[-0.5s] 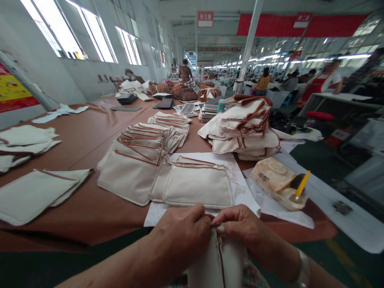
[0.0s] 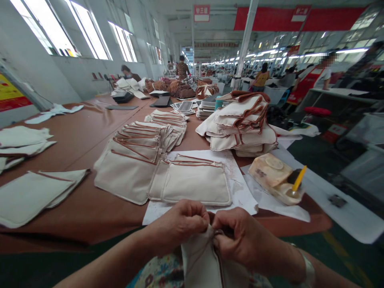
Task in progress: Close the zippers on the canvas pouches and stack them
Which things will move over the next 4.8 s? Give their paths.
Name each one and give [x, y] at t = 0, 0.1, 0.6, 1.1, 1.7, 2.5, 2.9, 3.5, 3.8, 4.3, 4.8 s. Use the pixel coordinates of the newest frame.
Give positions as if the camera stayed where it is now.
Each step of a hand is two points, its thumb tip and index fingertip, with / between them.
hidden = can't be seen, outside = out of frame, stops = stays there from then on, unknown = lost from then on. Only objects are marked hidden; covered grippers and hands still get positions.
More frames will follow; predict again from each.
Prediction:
cream canvas pouch with brown zipper: [211, 261] [213, 259] [214, 263] [216, 267] [211, 269] [223, 266] [223, 268] [219, 261] [213, 258] [208, 265] [216, 260]
left hand: [207, 228]/[207, 230] [204, 226]/[204, 226] [219, 235]/[207, 241] [215, 241]/[215, 242] [220, 236]/[210, 242] [225, 237]/[212, 246] [217, 238]/[213, 247] [206, 238]/[212, 248] [210, 238]/[212, 242] [208, 245]/[211, 247] [199, 247]/[205, 250]
right hand: [218, 242]/[218, 245] [216, 239]/[216, 239] [212, 226]/[217, 232] [220, 236]/[215, 246] [231, 251]/[217, 241] [223, 223]/[231, 248] [223, 234]/[232, 249] [228, 214]/[227, 225] [234, 239]/[223, 233] [228, 239]/[221, 245] [234, 216]/[223, 220]

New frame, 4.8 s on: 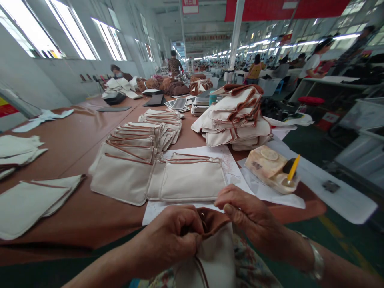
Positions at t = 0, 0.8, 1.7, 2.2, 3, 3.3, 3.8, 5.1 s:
cream canvas pouch with brown zipper: [210, 256] [211, 263] [203, 264] [206, 269] outside [203, 268] outside [203, 251]
left hand: [194, 244]/[199, 247] [199, 239]/[203, 248] [195, 229]/[194, 247] [192, 250]/[203, 246] [219, 247]/[213, 250] [173, 227]/[167, 239] outside/[179, 274] [206, 218]/[196, 228]
right hand: [227, 211]/[217, 215] [214, 236]/[217, 244] [206, 238]/[213, 248] [213, 245]/[215, 248] [225, 261]/[214, 238] [226, 255]/[222, 245] [197, 259]/[193, 253] [215, 221]/[219, 228]

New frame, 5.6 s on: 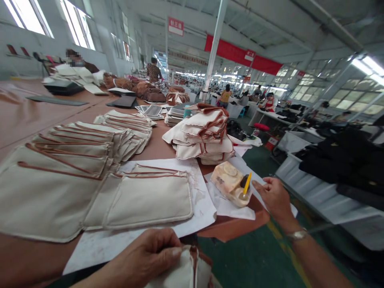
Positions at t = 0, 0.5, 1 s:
cream canvas pouch with brown zipper: [183, 270] [200, 269] [196, 274]
yellow-handled glue brush: [247, 186] [253, 185] [266, 206]
left hand: [186, 252]/[181, 261] [197, 260]/[196, 267] [190, 267]/[188, 271]
right hand: [252, 181]/[260, 180] [252, 177]/[256, 183] [266, 203]/[270, 206]

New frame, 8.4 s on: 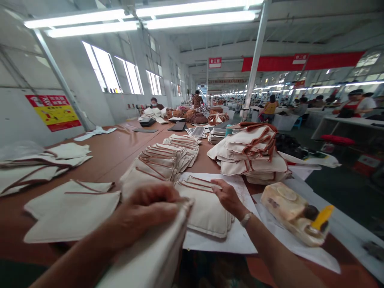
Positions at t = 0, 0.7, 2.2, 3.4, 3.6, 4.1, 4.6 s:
cream canvas pouch with brown zipper: [150, 252] [194, 270] [214, 261] [217, 271] [214, 273] [218, 275] [225, 279]
small stack of cream canvas pouches: [205, 208] [200, 200] stops
left hand: [189, 215]/[179, 222] [208, 234]/[203, 243] [219, 242]/[212, 254] [224, 252]/[214, 259] [221, 259]/[218, 264] [225, 251]/[217, 264] [228, 257]/[220, 269]
right hand: [211, 187]/[208, 184] [216, 246]/[214, 250] [225, 228]/[227, 241] [223, 248]/[223, 252] [227, 257]/[220, 264] [239, 259]/[230, 256] [235, 258]/[239, 266]

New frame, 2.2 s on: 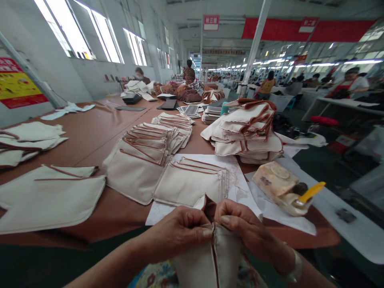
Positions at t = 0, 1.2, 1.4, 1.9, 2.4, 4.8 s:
cream canvas pouch with brown zipper: [210, 256] [213, 263] [211, 267] [215, 273] [224, 279] hidden
left hand: [216, 235]/[207, 243] [221, 241]/[209, 247] [218, 249]/[213, 253] [225, 247]/[213, 255] [228, 255]/[218, 262] unknown
right hand: [222, 217]/[224, 229] [219, 236]/[219, 240] [224, 247]/[217, 256] [239, 250]/[228, 248] [236, 254]/[238, 257] unknown

